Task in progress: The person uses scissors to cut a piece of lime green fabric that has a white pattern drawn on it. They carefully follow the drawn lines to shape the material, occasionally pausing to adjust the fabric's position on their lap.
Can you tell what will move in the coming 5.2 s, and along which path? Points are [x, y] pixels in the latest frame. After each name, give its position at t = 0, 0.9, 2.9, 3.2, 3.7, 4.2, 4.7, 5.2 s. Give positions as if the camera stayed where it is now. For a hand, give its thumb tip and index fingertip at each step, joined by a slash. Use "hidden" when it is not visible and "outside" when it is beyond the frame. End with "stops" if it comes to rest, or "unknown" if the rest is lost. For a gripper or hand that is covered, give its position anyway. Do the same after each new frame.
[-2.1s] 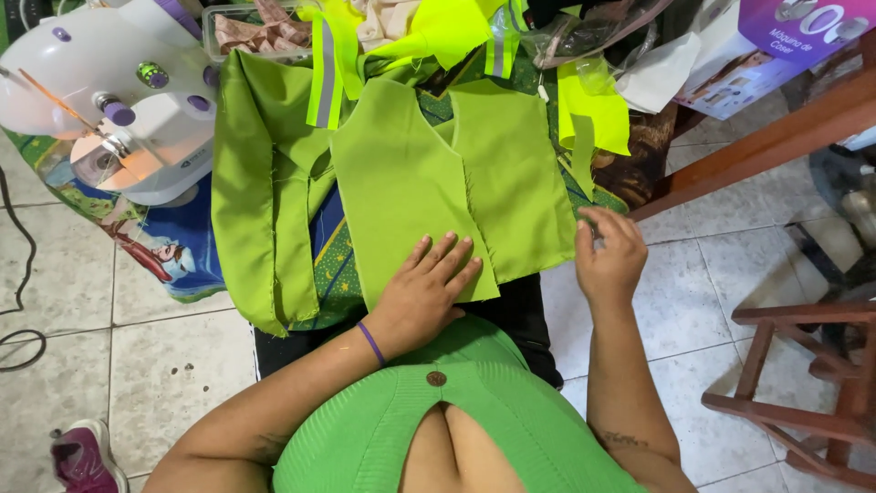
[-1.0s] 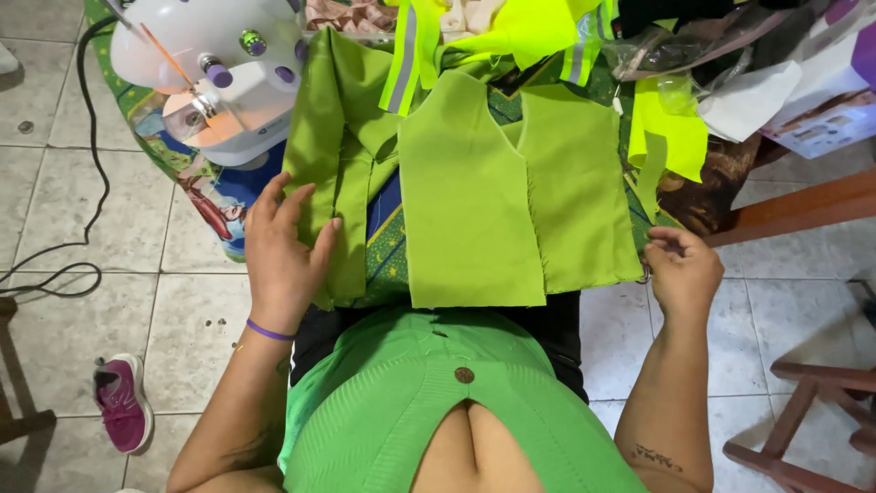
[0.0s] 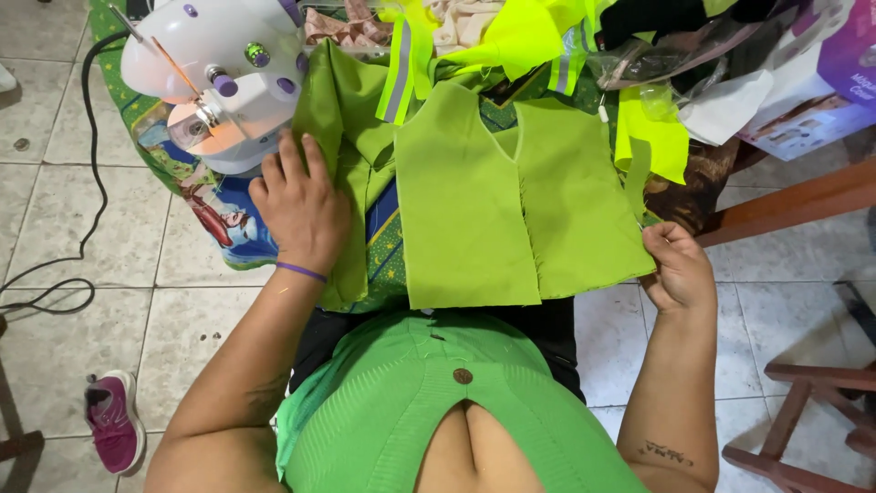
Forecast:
lime green fabric with white drawn pattern: [342, 151] [343, 137] [556, 120] [430, 163] [443, 168] [456, 177] [470, 173] [462, 186]
metal scissors: hidden [686, 180] [767, 80] [651, 226] [629, 259] [614, 279] [570, 358] [517, 380]
left hand: [323, 185]/[305, 137] [296, 60]/[305, 53] [454, 97]/[484, 114] [456, 259]/[453, 266] [474, 281]/[475, 280] [512, 294]/[502, 297] [537, 308]/[523, 311] [534, 315]/[519, 316]
right hand: [645, 232]/[656, 236] [652, 211]/[665, 188] [707, 63]/[696, 67] [619, 220]/[610, 223] [607, 274]/[608, 248] [620, 333]/[617, 272] [533, 399]/[543, 390] [484, 417]/[489, 425]

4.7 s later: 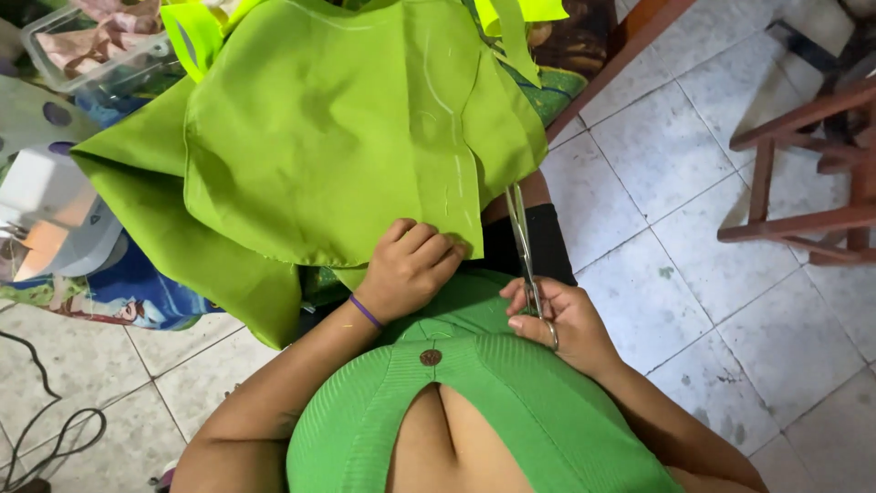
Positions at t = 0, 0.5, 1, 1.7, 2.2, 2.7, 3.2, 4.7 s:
lime green fabric with white drawn pattern: [315, 151] [315, 167] [308, 168] [308, 168] [308, 167] [308, 168] [301, 171] [298, 167]
metal scissors: [527, 267] [489, 313] [473, 288] [476, 289] [477, 277] [477, 268] [471, 256] [467, 235]
left hand: [467, 245]/[457, 253] [466, 253]/[455, 259] [460, 253]/[450, 262] [462, 250]/[455, 258] [450, 253]/[449, 255] [445, 253]/[445, 260] [448, 263]/[447, 266] [439, 269]/[447, 266]
right hand: [509, 324]/[517, 308] [472, 364]/[483, 365] [451, 335]/[462, 342] [447, 336]/[465, 343] [455, 315]/[459, 330] [462, 305]/[461, 317] [450, 291]/[460, 307] [443, 281]/[454, 286]

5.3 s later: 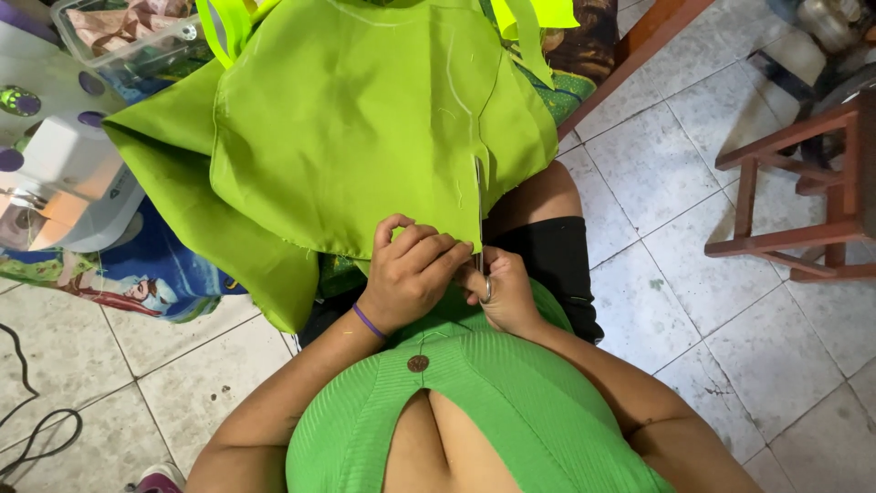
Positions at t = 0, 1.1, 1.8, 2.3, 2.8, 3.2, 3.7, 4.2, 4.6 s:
lime green fabric with white drawn pattern: [328, 147] [330, 144] [332, 145] [331, 145] [331, 145] [335, 149] [329, 145] [324, 145] [348, 154]
metal scissors: [480, 226] [478, 197] [480, 188] [479, 186] [478, 189] [483, 196] [549, 151] [509, 81] [538, 75]
left hand: [459, 251]/[467, 252] [463, 259]/[462, 258] [462, 267]/[462, 266] [459, 271]/[459, 271] [458, 270]/[458, 270] [453, 269]/[454, 267] [429, 256]/[433, 250] [421, 245]/[426, 240] [465, 268]/[460, 255]
right hand: [455, 269]/[466, 275] [442, 259]/[455, 248] [443, 222]/[454, 229] [445, 220]/[452, 228] [441, 223]/[448, 227] [456, 230]/[463, 238] [487, 196]/[517, 182] [478, 129]/[491, 115] [514, 139]/[522, 116]

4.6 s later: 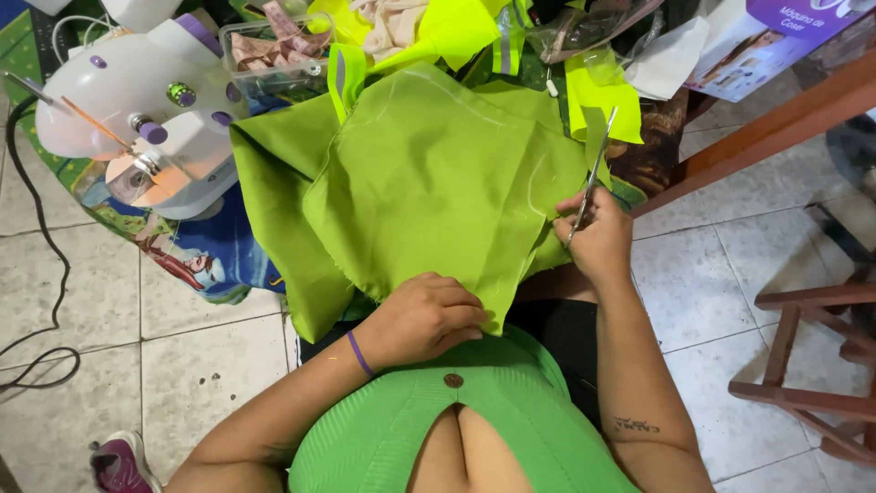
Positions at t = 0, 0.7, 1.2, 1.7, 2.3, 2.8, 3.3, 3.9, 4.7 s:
lime green fabric with white drawn pattern: [408, 199] [410, 194] [400, 189] [399, 187] [400, 185] [407, 207] [428, 206] [441, 190] [440, 168]
metal scissors: [593, 178] [603, 187] [584, 270] [564, 264] [552, 252] [547, 250] [544, 253] [550, 241] [541, 234]
left hand: [482, 330]/[481, 317] [459, 326]/[466, 305] [536, 287]/[536, 239] [531, 292]/[534, 237] [531, 295]/[534, 239] [527, 168]/[534, 158] [537, 154]/[554, 159] [558, 122]/[583, 124] [570, 99]/[595, 98]
right hand: [558, 226]/[570, 208] [568, 232]/[582, 208] [588, 316]/[580, 299] [565, 306]/[558, 292] [547, 288]/[543, 278] [548, 287]/[541, 281] [551, 293]/[533, 284] [558, 291]/[540, 269] [540, 288]/[532, 256]

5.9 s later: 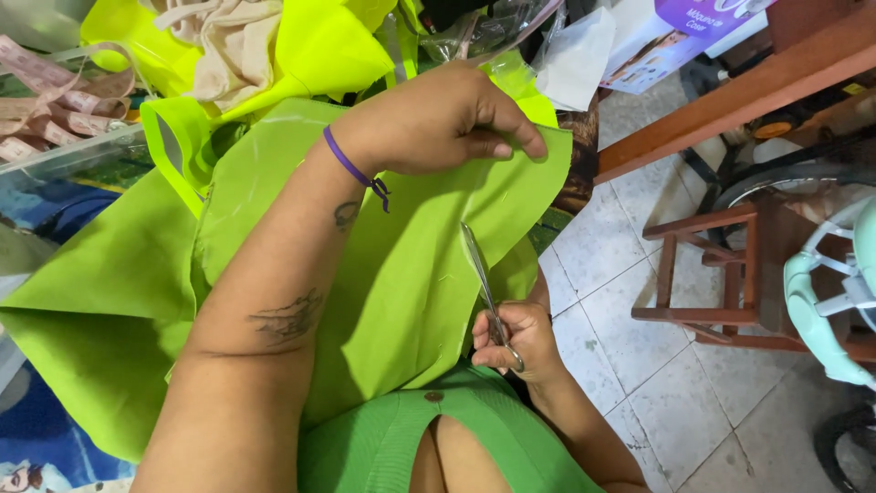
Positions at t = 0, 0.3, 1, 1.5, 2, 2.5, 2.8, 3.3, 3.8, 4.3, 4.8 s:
metal scissors: [487, 294] [488, 290] [481, 276] [482, 269] [485, 262] [483, 248] [483, 245] [488, 240] [491, 228] stops
left hand: [510, 153]/[544, 150] [513, 154]/[547, 150] [514, 148]/[548, 147] [519, 146]/[547, 136] [455, 179]/[540, 123] [454, 178]/[543, 125] [455, 176]/[544, 121] [461, 181]/[549, 115] [465, 185]/[560, 106] [464, 185]/[568, 113] [466, 188]/[560, 127]
right hand: [475, 361]/[474, 333] [484, 364]/[468, 317] [470, 358]/[463, 312] [456, 346]/[461, 314] [465, 350]/[459, 306] [454, 333]/[460, 294] [443, 320]/[455, 293] [454, 326]/[454, 256] [458, 313]/[455, 241] [454, 306]/[455, 253] [460, 313]/[455, 249]

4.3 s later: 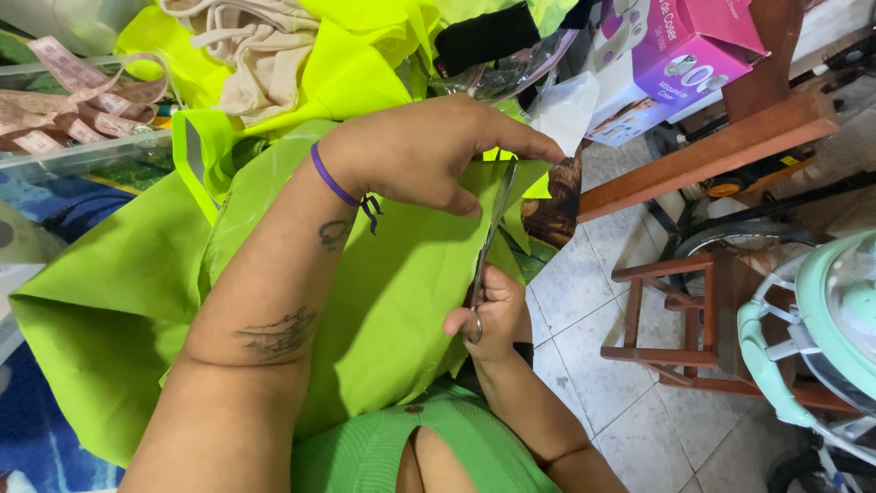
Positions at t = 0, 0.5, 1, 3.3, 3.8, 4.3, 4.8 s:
lime green fabric with white drawn pattern: [352, 288] [352, 287] [350, 287] [384, 336] [334, 404] [363, 343] [334, 338]
metal scissors: [485, 249] [487, 253] [486, 241] [664, 322] [576, 402] [460, 410] [542, 342]
right hand: [448, 327]/[448, 278] [455, 333]/[449, 274] [438, 309]/[453, 294] [562, 374]/[612, 337] outside/[525, 452] [372, 485]/[409, 401] [485, 370]/[509, 357]

